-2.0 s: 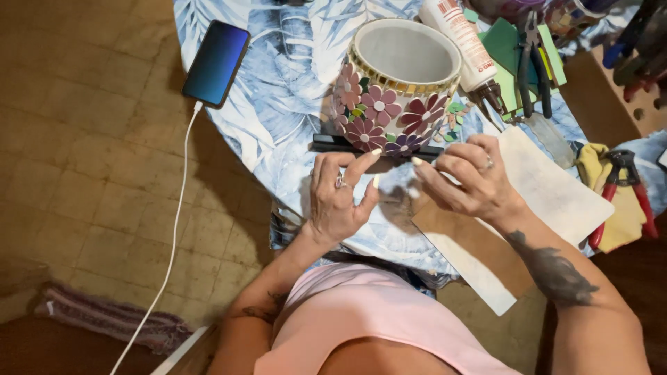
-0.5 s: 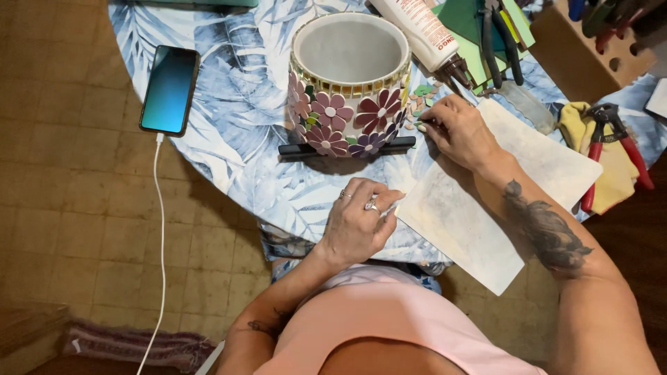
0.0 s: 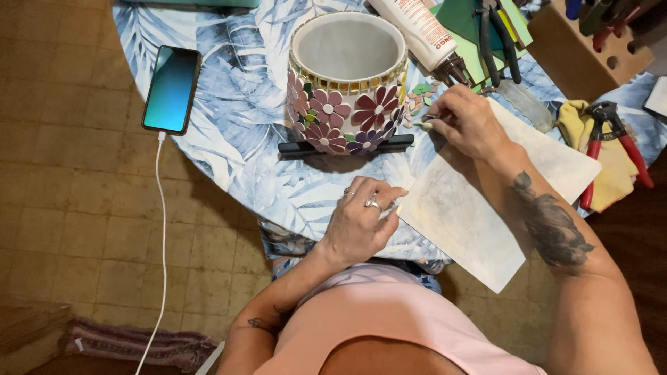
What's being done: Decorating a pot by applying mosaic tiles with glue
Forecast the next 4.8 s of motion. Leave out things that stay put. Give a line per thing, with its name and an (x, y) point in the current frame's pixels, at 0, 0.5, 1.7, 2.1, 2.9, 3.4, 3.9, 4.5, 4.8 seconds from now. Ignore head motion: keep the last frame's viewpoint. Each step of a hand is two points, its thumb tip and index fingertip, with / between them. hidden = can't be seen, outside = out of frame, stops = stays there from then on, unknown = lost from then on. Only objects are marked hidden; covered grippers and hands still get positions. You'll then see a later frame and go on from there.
white glue bottle: (419, 28) (419, 28) outside (581, 108) (567, 150) (566, 148) (565, 150) (565, 147) (555, 145)
dark green leaf tile: (427, 120) (412, 188) hidden hidden (408, 189) stops
left hand: (394, 207)/(403, 193) (414, 197)/(411, 184) (397, 196)/(394, 184) (401, 186)/(401, 175) (412, 189)/(408, 184) (413, 188)/(409, 186) (412, 190)/(407, 187) (409, 191)/(405, 186) (406, 194)/(403, 190)
right hand: (433, 122)/(433, 111) (432, 194)/(420, 189) (433, 22)/outside (561, 152)/(627, 52) (525, 185)/(574, 136) (523, 173)/(557, 140) (521, 161)/(532, 138) (525, 153)/(516, 139) (533, 151)/(519, 143)

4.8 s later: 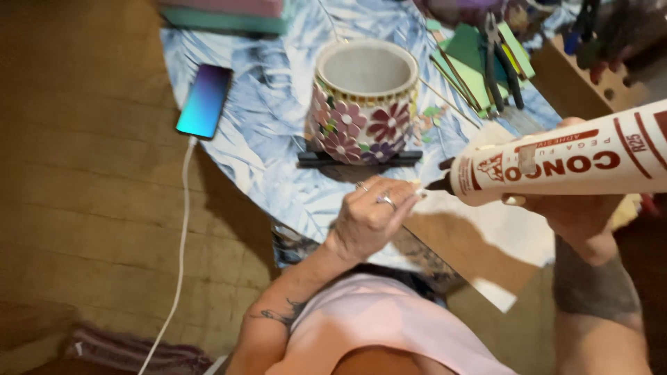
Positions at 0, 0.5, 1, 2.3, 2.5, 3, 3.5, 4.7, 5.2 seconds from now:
white glue bottle: (558, 161) (457, 56) (434, 67) stops
dark green leaf tile: (420, 192) (419, 194) (418, 195) (391, 146) (374, 144) (369, 141) stops
left hand: (419, 195)/(416, 191) (427, 208)/(433, 202) (416, 197)/(427, 194) (376, 212)/(381, 197) (368, 203)/(367, 184) (361, 180)/(357, 162) (361, 174)/(357, 155) (350, 178)/(348, 162) (347, 178)/(345, 163)
right hand: (538, 168)/(525, 158) (459, 73)/(477, 45) (427, 199)/(425, 190) (391, 150)/(399, 144) (379, 147)/(382, 141) (372, 143)/(375, 137) (376, 143)/(380, 134) (374, 167)/(370, 143) (373, 164)/(368, 142)

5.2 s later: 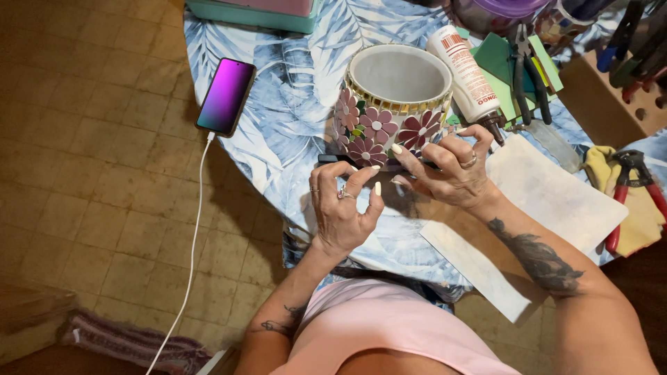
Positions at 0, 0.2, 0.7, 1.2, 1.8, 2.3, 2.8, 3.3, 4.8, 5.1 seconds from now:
white glue bottle: (466, 77) (466, 77) (466, 77) (467, 69) (467, 69) (467, 69) (467, 69) (467, 69) (589, 162) (588, 162)
light green leaf tile: hidden hidden hidden hidden hidden hidden (444, 204) (425, 213) (437, 209) (438, 210)
left hand: (374, 187)/(374, 172) (372, 186)/(373, 172) (383, 197)/(382, 177) (403, 207)/(405, 189) (423, 222)/(431, 208) (418, 225)/(427, 215) (442, 223)/(441, 210) (423, 217)/(424, 212) (433, 208)/(432, 200) (436, 211)/(433, 201)
right hand: (400, 174)/(397, 151) (401, 173)/(399, 151) (499, 98)/(509, 73) (477, 113)/(490, 81) (484, 113)/(492, 107) (459, 138)/(467, 129) (455, 213)/(449, 209) (471, 179)/(467, 160) (542, 211)/(600, 137) (542, 209)/(616, 135)

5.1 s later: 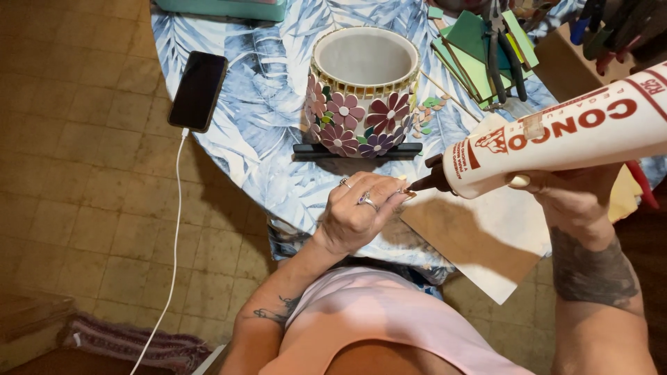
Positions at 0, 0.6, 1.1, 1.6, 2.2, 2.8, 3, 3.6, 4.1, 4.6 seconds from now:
white glue bottle: (558, 134) (556, 136) (554, 140) (560, 124) (458, 64) (451, 65) stops
light green leaf tile: (407, 192) (409, 193) (410, 194) (407, 192) (369, 164) (381, 167) (387, 172) (391, 177) (366, 144) (344, 135)
left hand: (406, 192)/(402, 183) (408, 195)/(402, 182) (408, 194)/(403, 183) (410, 196)/(403, 187) (364, 172)/(382, 165) (377, 174)/(388, 183) (383, 179)/(395, 187) (390, 182)/(404, 191) (360, 182)/(385, 181) (349, 177)/(342, 156)
right hand: (514, 185)/(583, 105) (512, 186)/(557, 119) (510, 184)/(561, 129) (524, 160)/(581, 99) (478, 68)/(499, 42) (386, 187)/(387, 182) (389, 186)/(391, 181) (391, 189)/(390, 182) (366, 151)/(369, 143) (353, 132)/(354, 141)

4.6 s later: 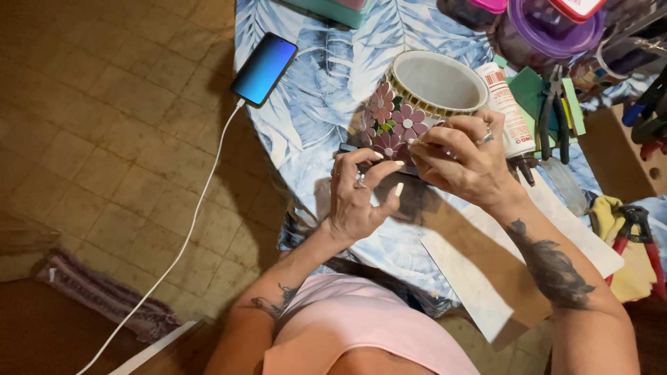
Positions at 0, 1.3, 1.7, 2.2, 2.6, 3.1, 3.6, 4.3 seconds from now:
left hand: (398, 186)/(398, 165) (400, 178)/(406, 157) (399, 176)/(405, 155) (398, 176)/(404, 157) (399, 174)/(405, 155) (388, 168)/(392, 146) (383, 162)/(387, 143) (380, 160)/(386, 141)
right hand: (421, 146)/(419, 154) (425, 163)/(425, 165) (422, 160)/(423, 163) (424, 156)/(426, 157) (424, 157)/(425, 160) (435, 172)/(438, 156) (412, 183)/(411, 155) (416, 201)/(412, 174)

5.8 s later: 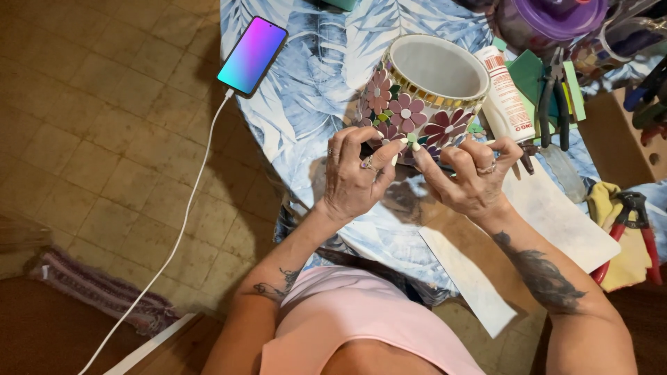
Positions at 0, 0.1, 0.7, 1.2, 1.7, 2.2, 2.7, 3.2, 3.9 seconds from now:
right hand: (437, 160)/(420, 155) (433, 162)/(419, 154) (412, 170)/(410, 146) (414, 167)/(408, 142) (415, 181)/(404, 162) (423, 173)/(419, 155) (421, 174)/(424, 148) (418, 178)/(422, 150) (419, 181)/(421, 153)

